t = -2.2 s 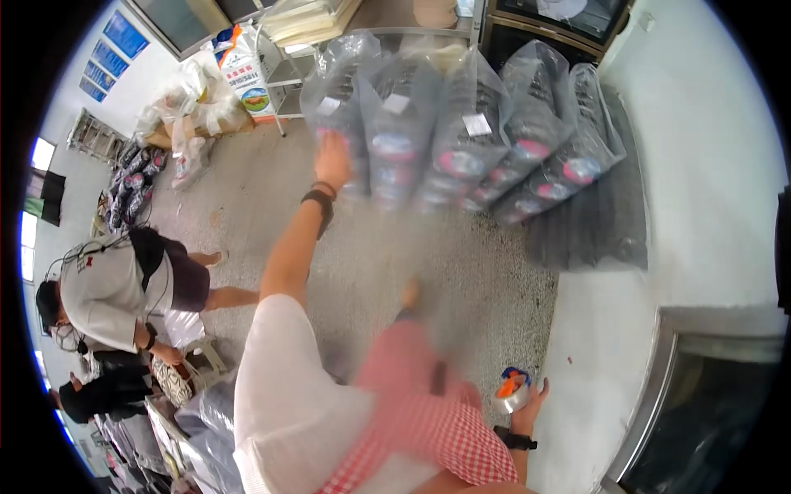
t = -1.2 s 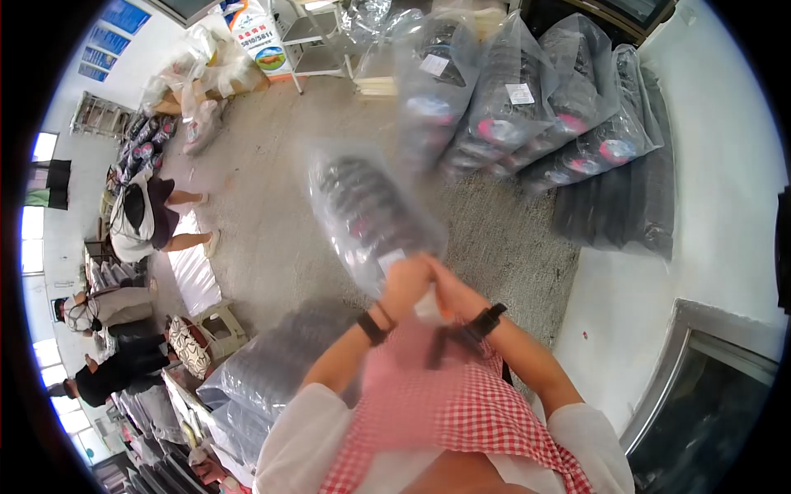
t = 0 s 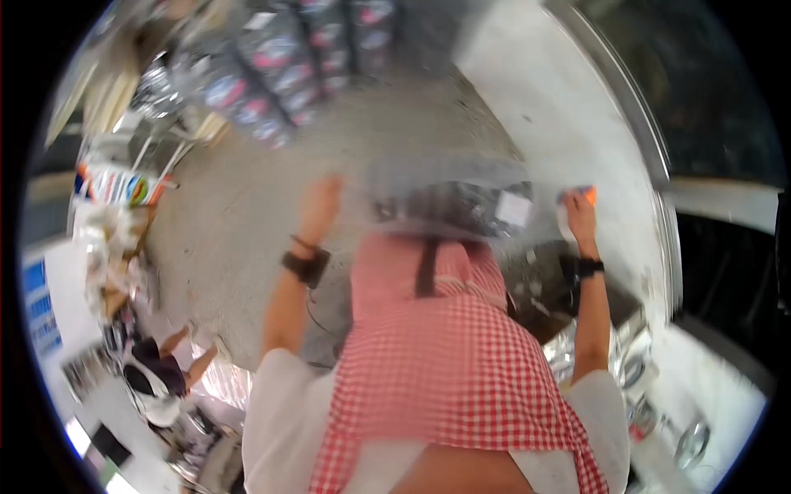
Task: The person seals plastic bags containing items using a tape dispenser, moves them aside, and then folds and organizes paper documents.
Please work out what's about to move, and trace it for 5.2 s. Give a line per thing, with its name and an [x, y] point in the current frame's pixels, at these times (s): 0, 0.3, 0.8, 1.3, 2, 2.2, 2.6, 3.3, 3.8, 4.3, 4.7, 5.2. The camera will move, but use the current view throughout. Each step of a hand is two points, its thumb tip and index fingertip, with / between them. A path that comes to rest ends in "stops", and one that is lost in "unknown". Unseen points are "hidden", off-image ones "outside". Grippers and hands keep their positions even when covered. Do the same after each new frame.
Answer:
orange and blue tape dispenser: [577, 204] [579, 195] [596, 168] [507, 166] [552, 186] [555, 202] [533, 190] [586, 184] [486, 163] [509, 159] [493, 164] [452, 228]
labeled clear bag of dark items: [447, 200] [484, 199] [469, 192] [452, 188] [465, 182] [471, 181] [467, 183] [468, 191] [432, 183] [446, 181] [452, 180] [467, 166]
left hand: [335, 188]/[336, 181] [434, 217]/[433, 211] [472, 224]/[495, 210] [467, 217]/[482, 209] [470, 186]/[487, 176] [467, 183]/[483, 176] [469, 202]/[487, 200] [474, 196]/[469, 193] [473, 194]/[468, 191] [476, 190]/[465, 188] [475, 177]/[468, 176] [476, 149]/[465, 150]
right hand: [566, 194]/[564, 197] [565, 199]/[562, 206] [556, 199]/[567, 183] [501, 206]/[498, 201] [536, 228]/[538, 222] [548, 245]/[547, 239] [526, 230]/[525, 225] [580, 202]/[576, 199] [488, 138]/[489, 140] [527, 147]/[527, 145] [500, 148]/[505, 147] [455, 236]/[462, 230]

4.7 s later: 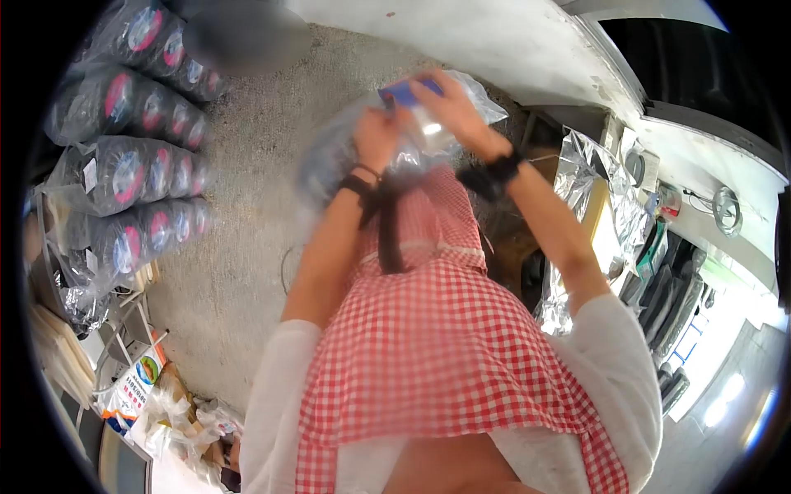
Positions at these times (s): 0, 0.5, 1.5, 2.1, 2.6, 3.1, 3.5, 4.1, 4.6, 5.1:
orange and blue tape dispenser: [417, 106] [414, 177] [331, 136] [361, 200] [483, 215] [481, 218] [462, 198] [445, 187] [487, 143] [425, 94]
labeled clear bag of dark items: [383, 142] [385, 118] [376, 149] [371, 126] [446, 163] [428, 172] [445, 153] [420, 132] [419, 147] [429, 129]
left hand: [401, 121]/[394, 125] [381, 95]/[370, 102] [331, 166]/[328, 173] [307, 128]/[309, 139] [408, 191]/[412, 201] [383, 151]/[368, 135] [501, 90]/[488, 87] [442, 75]/[447, 62] [418, 126]/[438, 108] [413, 49]/[413, 57]
right hand: [413, 88]/[415, 80] [422, 183]/[424, 172] [320, 124]/[328, 111] [372, 217]/[370, 201] [456, 209]/[459, 204] [457, 214]/[460, 209] [431, 207]/[434, 187] [409, 199]/[417, 179] [493, 159]/[514, 156] [411, 121]/[439, 113]

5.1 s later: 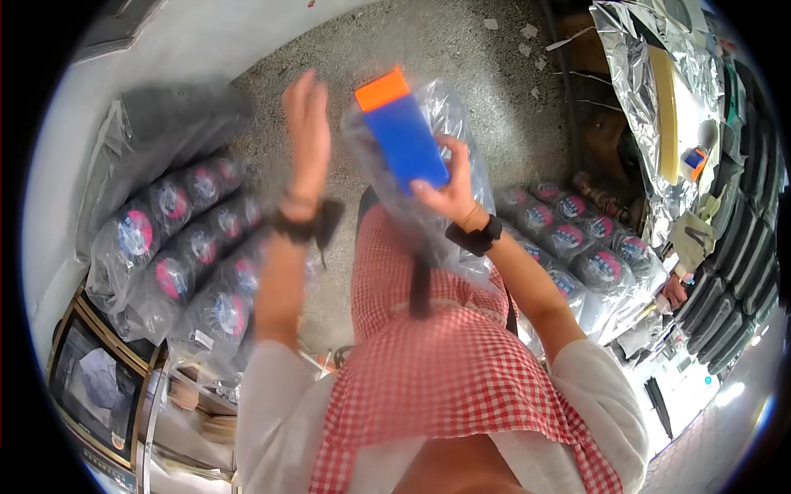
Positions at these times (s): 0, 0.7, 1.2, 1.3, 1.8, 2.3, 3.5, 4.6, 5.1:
orange and blue tape dispenser: [400, 132] [408, 150] [459, 173] [456, 135] [396, 64] [393, 68] [528, 252] [546, 167] [533, 193]
labeled clear bag of dark items: [433, 173] [437, 156] [429, 141] [425, 129] [417, 137] [417, 141] [452, 100] [486, 80] [496, 111]
left hand: [344, 94]/[355, 89] [368, 55]/[367, 50] [431, 50]/[426, 46] [416, 31]/[408, 23] [477, 277]/[504, 267] [463, 246]/[456, 203] [465, 128]/[467, 127] [447, 9]/outside [450, 32]/[446, 32]
right hand: [408, 186]/[432, 137] [413, 193]/[436, 156] [469, 210]/[490, 170] [467, 167]/[479, 133] [395, 66]/[402, 36] [391, 70]/[396, 43] [533, 272]/[537, 253] [527, 145]/[526, 153] [529, 179]/[535, 178]

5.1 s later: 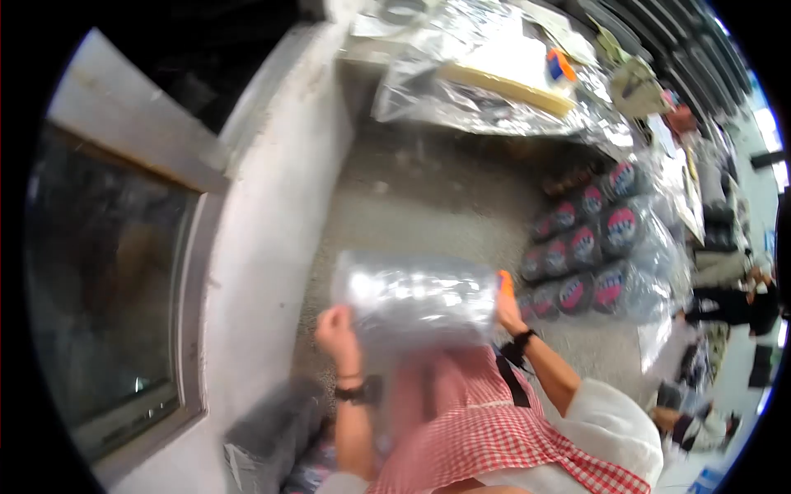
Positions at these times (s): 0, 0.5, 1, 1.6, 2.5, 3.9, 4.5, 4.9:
orange and blue tape dispenser: [504, 291] [497, 201] outside [510, 43] hidden hidden hidden hidden
labeled clear bag of dark items: [418, 299] [577, 224] hidden hidden hidden hidden hidden hidden
labeled clear bag of dark items: outside outside outside outside outside outside [504, 445] [503, 354]
labeled clear bag of dark items: outside outside outside outside outside outside [422, 430] [419, 324]
clear bag of dark items: outside outside outside outside outside outside [337, 420] [329, 316]
clear bag of dark items: [309, 491] [309, 491] [309, 491] [309, 491] [309, 491] [293, 490] [257, 380] [257, 285]
left hand: [343, 309]/[343, 308] [756, 123]/[745, 123] unknown
right hand: [490, 291]/[496, 280] [636, 295]/[612, 270] outside [463, 25]/[463, 24] [355, 420]/[341, 431] [350, 489]/[344, 484] [337, 345]/[322, 339] [305, 210]/[303, 210]

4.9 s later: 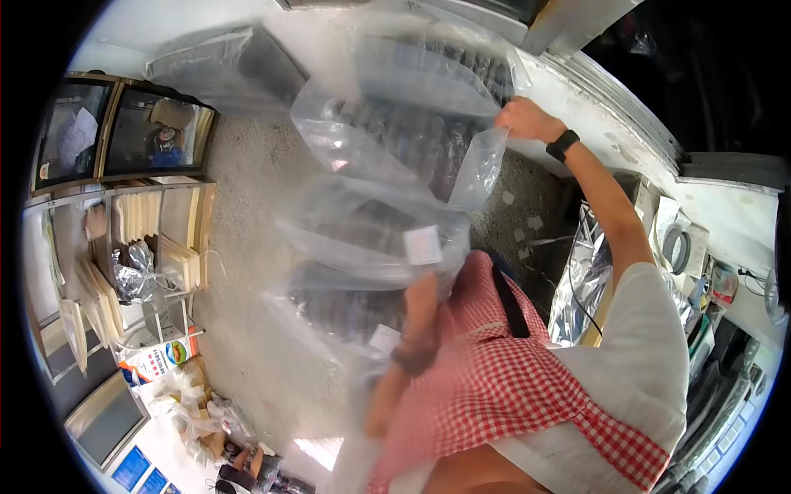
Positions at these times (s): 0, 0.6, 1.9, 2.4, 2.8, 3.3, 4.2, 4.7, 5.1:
labeled clear bag of dark items: [346, 315] [381, 345] [461, 355] [465, 371] [462, 384] [466, 382] [450, 381] [466, 379] [470, 377]
labeled clear bag of dark items: [377, 228] [394, 224] stops
clear bag of dark items: [395, 142] [383, 224] stops
clear bag of dark items: [433, 72] [432, 174] hidden hidden hidden hidden hidden hidden hidden
left hand: [435, 275]/[441, 287] [386, 322]/[378, 303] [376, 356]/[363, 350] [348, 350]/[339, 343] [450, 393]/[469, 390] [460, 381]/[476, 356] [457, 397]/[466, 390] [466, 394]/[470, 387] [470, 382]/[467, 378]
right hand: [506, 129]/[507, 128] [441, 357]/[444, 341] [507, 384]/[503, 379] [505, 416]/[503, 414] [484, 432]/[484, 431] [487, 430]/[487, 425] [474, 399]/[474, 396] [556, 400]/[567, 393] [496, 382]/[500, 379]

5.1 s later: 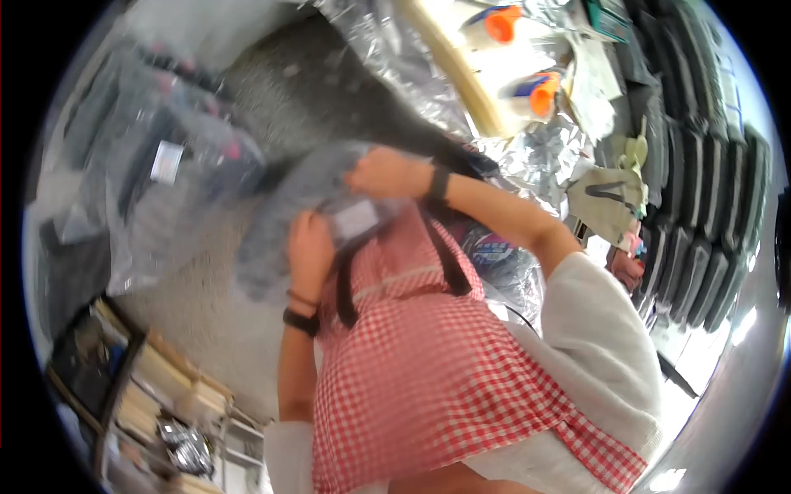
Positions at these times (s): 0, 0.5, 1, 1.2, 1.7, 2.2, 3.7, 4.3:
orange and blue tape dispenser: [498, 23] [500, 22] [319, 177] [294, 188] [382, 283] [402, 252] [320, 182] [313, 176]
labeled clear bag of dark items: [321, 216] [328, 202] [294, 236] [288, 251] [288, 219] [310, 234] [301, 257] [299, 257]
left hand: [325, 221]/[322, 220] [318, 215]/[313, 218] [322, 224]/[316, 229] [323, 223]/[317, 230] [284, 188]/[279, 191] [320, 288]/[294, 259] [289, 312]/[284, 294] [299, 306]/[282, 305]
right hand: [361, 189]/[366, 182] [476, 15]/[503, 7] [322, 139]/[321, 160] [274, 162]/[280, 178] [403, 308]/[399, 297] [396, 269]/[397, 250] [315, 217]/[329, 209] [307, 211]/[321, 204]

